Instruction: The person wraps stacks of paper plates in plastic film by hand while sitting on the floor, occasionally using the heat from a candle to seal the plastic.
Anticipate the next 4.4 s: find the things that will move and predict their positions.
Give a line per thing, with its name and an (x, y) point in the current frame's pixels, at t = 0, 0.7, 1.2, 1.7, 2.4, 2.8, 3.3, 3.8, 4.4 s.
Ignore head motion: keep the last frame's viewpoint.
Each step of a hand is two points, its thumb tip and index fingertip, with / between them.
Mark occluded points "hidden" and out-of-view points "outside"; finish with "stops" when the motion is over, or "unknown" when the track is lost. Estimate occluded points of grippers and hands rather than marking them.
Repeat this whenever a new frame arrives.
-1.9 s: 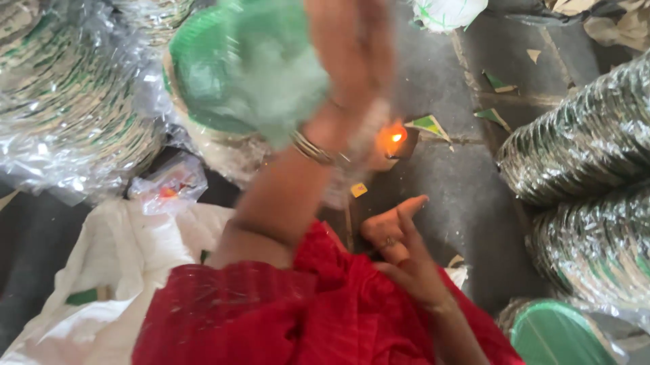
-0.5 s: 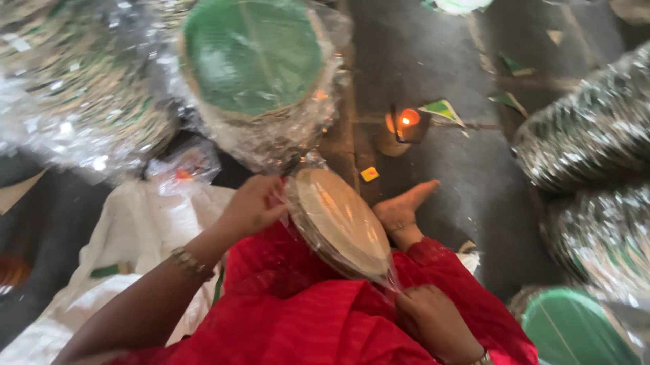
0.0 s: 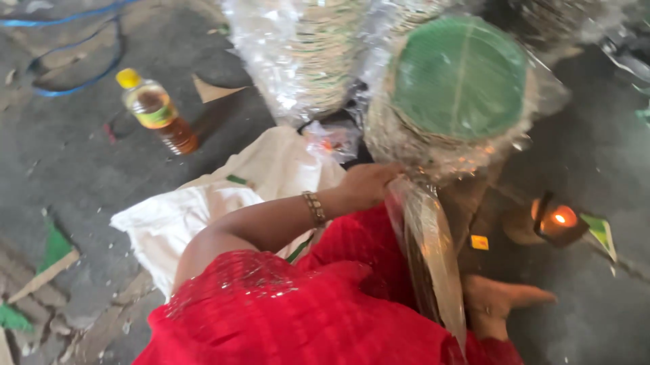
plastic-wrapped pack of green paper plates: (429, 259) (474, 246) (471, 245) (463, 283) (463, 237) (460, 239) (437, 238) (483, 235) (459, 263)
left hand: (391, 182)/(402, 170) (454, 176)/(466, 179) (522, 246)/(529, 240) (488, 266)/(483, 243) (518, 184)/(508, 182) (503, 196)/(494, 191) (452, 182)/(449, 183) (465, 278)/(482, 224) (473, 282)/(488, 270)

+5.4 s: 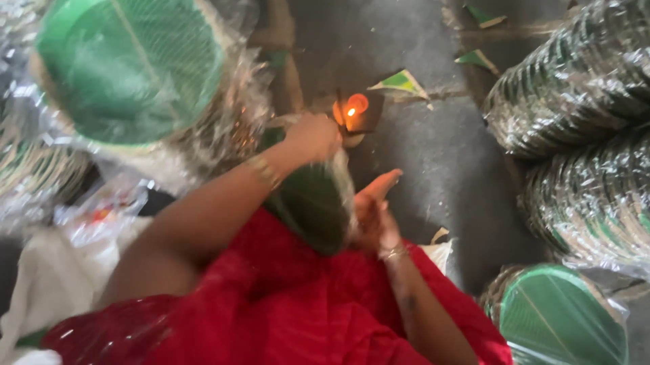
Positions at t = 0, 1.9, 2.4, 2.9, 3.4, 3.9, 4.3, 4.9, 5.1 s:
plastic-wrapped pack of green paper plates: (310, 193) (542, 299) stops
plastic-wrapped pack of green paper plates: (130, 67) (130, 67) (145, 55) (131, 57) (136, 210) (259, 225) (233, 238) (239, 229) (204, 248)
left hand: (332, 143)/(327, 140) (272, 66)/(239, 43) (257, 30)/(243, 21) outside (226, 193)/(218, 161) (221, 181)/(217, 169) (193, 187)/(203, 184) (206, 171)/(216, 162) (249, 173)/(257, 168)

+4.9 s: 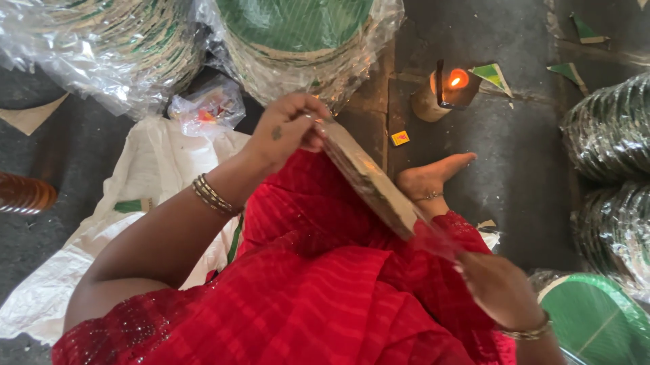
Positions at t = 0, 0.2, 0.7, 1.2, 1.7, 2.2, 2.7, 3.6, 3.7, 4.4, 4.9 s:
plastic-wrapped pack of green paper plates: (368, 180) (391, 184) (376, 180) (402, 168) (393, 159) (371, 184) (387, 165) (412, 199) (419, 199) (417, 201) (401, 201)
left hand: (311, 120)/(323, 114) (360, 132)/(369, 130) (396, 186)/(388, 131) (429, 111)/(421, 117) (422, 91)/(414, 92) (368, 136)/(365, 134) (375, 143)/(357, 101) (364, 154)/(341, 111) (366, 139)/(350, 100) (388, 145)/(387, 146) (401, 233)/(399, 167)
right hand: (464, 267)/(459, 263) (465, 242)/(468, 208) (382, 165)/(387, 152) (445, 156)/(425, 159) (452, 192)/(436, 186) (376, 190)/(375, 155) (440, 182)/(427, 162) (482, 234)/(460, 221) (505, 250)/(478, 242) (499, 258)/(504, 250) (390, 198)/(395, 197)

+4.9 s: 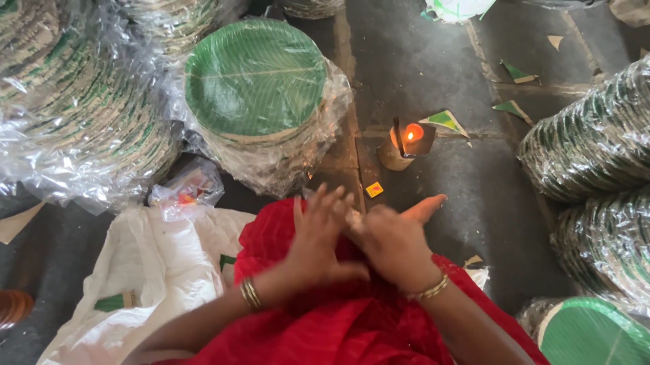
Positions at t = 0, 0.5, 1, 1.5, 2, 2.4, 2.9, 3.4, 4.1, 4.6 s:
plastic-wrapped pack of green paper plates: (361, 233) (377, 228) (355, 206) (347, 207) (359, 228) (325, 218) (359, 201) (368, 224) (342, 177) (339, 177)
left hand: (367, 263)/(354, 203) (382, 203)/(378, 199) (372, 132)/(364, 133) (369, 132)/(361, 136) (356, 181)/(348, 180) (295, 170)/(290, 173) (371, 269)/(361, 208) (371, 232)/(373, 217) (401, 138)/(384, 128) (378, 127)/(373, 122)
right hand: (354, 232)/(359, 231) (391, 193)/(388, 208) (404, 220)/(388, 216) (394, 223)/(383, 219) (369, 183)/(360, 174) (355, 269)/(352, 227) (399, 210)/(378, 198) (398, 212)/(381, 214) (393, 222)/(380, 215) (394, 216)/(377, 211)

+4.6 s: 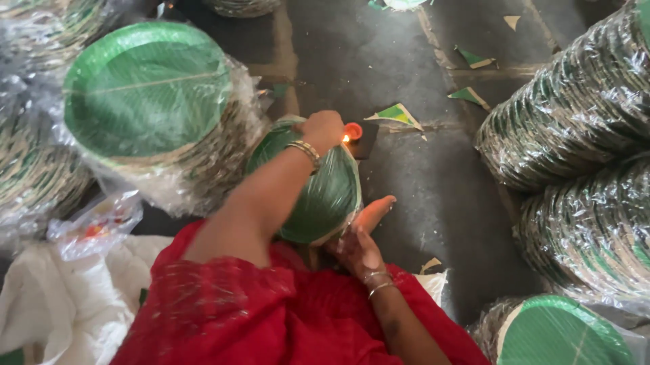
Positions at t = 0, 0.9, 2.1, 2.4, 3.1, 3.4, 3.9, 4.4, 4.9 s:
plastic-wrapped pack of green paper plates: (307, 182) (282, 213) (567, 325) stops
plastic-wrapped pack of green paper plates: (147, 91) (147, 91) (182, 75) (179, 54) (331, 248) (291, 249) (292, 259) (304, 247) (336, 204)
left hand: (332, 130)/(328, 125) (280, 230)/(300, 222) (272, 71)/(273, 62) (255, 14)/(257, 6) (300, 172)/(301, 155) (230, 201)/(233, 187) (286, 215)/(293, 211) (319, 232)/(313, 211) (345, 132)/(339, 136)
right hand: (359, 225)/(343, 220) (344, 266)/(346, 240) unknown

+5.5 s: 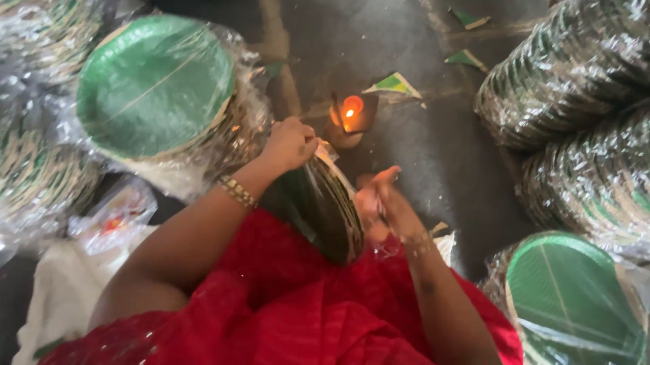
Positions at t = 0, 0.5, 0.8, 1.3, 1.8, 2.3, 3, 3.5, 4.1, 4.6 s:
plastic-wrapped pack of green paper plates: (313, 206) (294, 217) (285, 189) (293, 213) (297, 213) (326, 224) (308, 167) (302, 188) (302, 212) (464, 177)
left hand: (319, 141)/(313, 141) (262, 168)/(258, 168) (253, 168)/(244, 164) (297, 200)/(289, 200) (335, 263)/(302, 206) (335, 231)/(335, 220) (331, 98)/(322, 102) (322, 142)/(315, 139) (299, 222)/(307, 195) (369, 157)/(377, 139)
right hand: (385, 191)/(364, 191) (347, 271)/(338, 240) (325, 234)/(319, 214) (380, 241)/(361, 195) (347, 201)/(322, 193) (371, 193)/(352, 201) (374, 188)/(355, 183) (376, 186)/(356, 181) (346, 245)/(343, 215) (432, 278)/(421, 254)

